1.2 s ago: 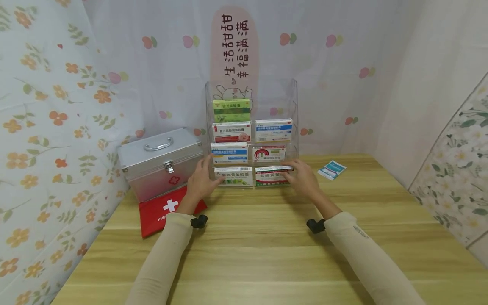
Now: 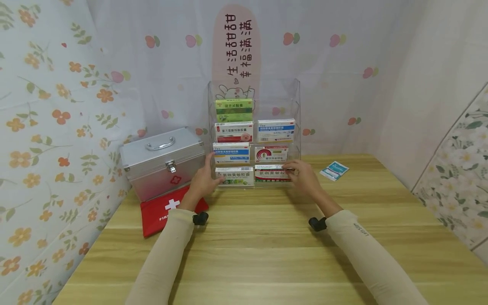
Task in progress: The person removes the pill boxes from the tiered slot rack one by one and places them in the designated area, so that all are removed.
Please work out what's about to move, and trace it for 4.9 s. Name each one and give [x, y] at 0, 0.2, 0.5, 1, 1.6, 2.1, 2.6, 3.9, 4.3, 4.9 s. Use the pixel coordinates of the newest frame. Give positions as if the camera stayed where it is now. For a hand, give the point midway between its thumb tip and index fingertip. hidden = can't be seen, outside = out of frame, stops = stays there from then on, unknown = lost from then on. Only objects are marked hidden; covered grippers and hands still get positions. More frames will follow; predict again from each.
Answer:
white, red and green pill box: [273, 174] [273, 172] [275, 166] [274, 168] [262, 189] [256, 197] [249, 199] [239, 200] stops
right hand: [287, 170] [288, 168] [291, 164] [291, 165] [276, 184] [269, 189] [265, 195] [255, 196] [259, 192] [261, 177]

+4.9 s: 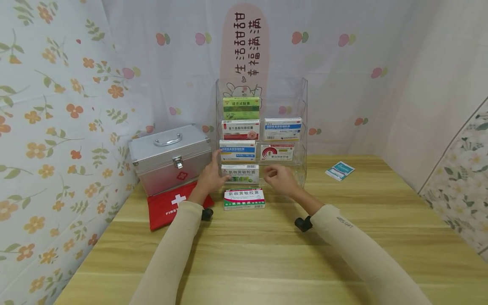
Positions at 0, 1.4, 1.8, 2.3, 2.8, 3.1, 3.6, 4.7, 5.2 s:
white pill box with green pictures: [240, 175] [239, 174] [239, 174] [244, 170] [256, 169] [261, 173] [273, 180] [289, 191] [286, 192]
right hand: [267, 175] [256, 171] [256, 171] [262, 165] [276, 164] [282, 165] [295, 171] [310, 182] [305, 185]

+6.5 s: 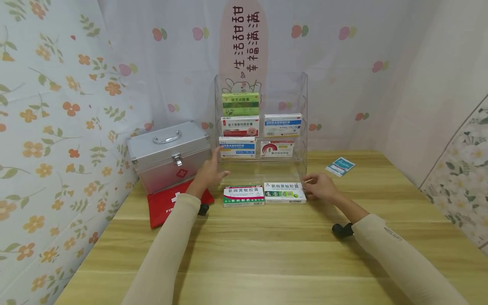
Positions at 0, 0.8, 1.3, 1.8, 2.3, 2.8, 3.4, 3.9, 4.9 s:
white, blue and yellow pill box: [237, 147] [237, 147] [237, 147] [237, 148] [237, 148] [237, 148] [243, 147] [250, 141] [280, 157]
right hand: [306, 183] [287, 166] [269, 153] [255, 144] [253, 143] [253, 144] [261, 140] [269, 135] [306, 150]

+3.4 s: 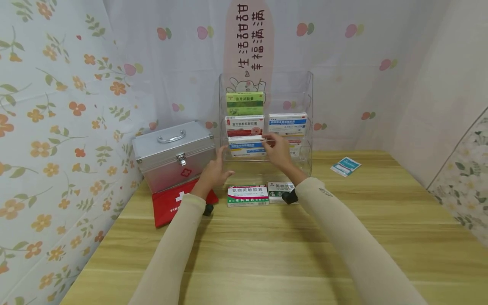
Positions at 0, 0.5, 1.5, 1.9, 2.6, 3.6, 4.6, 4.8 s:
white, blue and yellow pill box: [247, 147] [254, 141] [285, 157] [302, 168] [332, 185] [336, 190] [329, 191] [329, 191]
right hand: [265, 139] [273, 134] [311, 150] [328, 159] [357, 174] [354, 183] [351, 175] [340, 167]

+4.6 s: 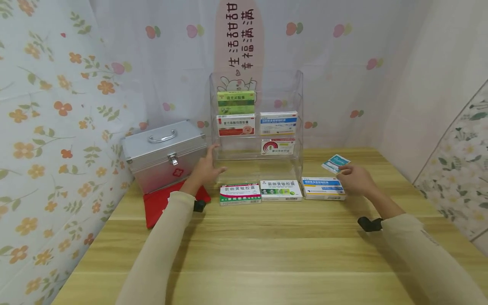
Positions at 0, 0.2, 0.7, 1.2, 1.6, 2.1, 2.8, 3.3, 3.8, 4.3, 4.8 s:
white pill box with red swirl: [278, 147] [278, 147] [278, 147] [277, 147] [276, 147] [272, 148] [271, 148] [270, 145] [271, 141] [271, 141] [265, 153]
right hand: [341, 172] [330, 164] [299, 145] [289, 143] [287, 144] [285, 147] [285, 149] [286, 142] [286, 137] [285, 138] [281, 151]

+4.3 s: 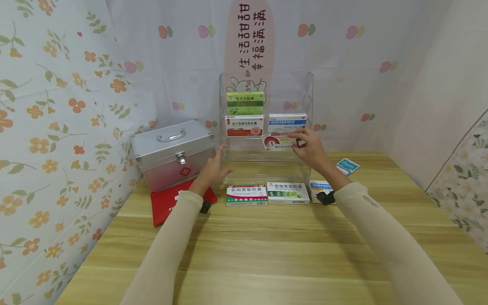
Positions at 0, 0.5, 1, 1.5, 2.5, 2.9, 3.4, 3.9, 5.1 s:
white pill box with red swirl: [280, 143] [273, 154] [268, 170] [261, 191] [250, 209] [246, 210] [244, 209] stops
right hand: [294, 140] [289, 153] [283, 169] [277, 187] [266, 211] [264, 214] [260, 212] [260, 213] [278, 168]

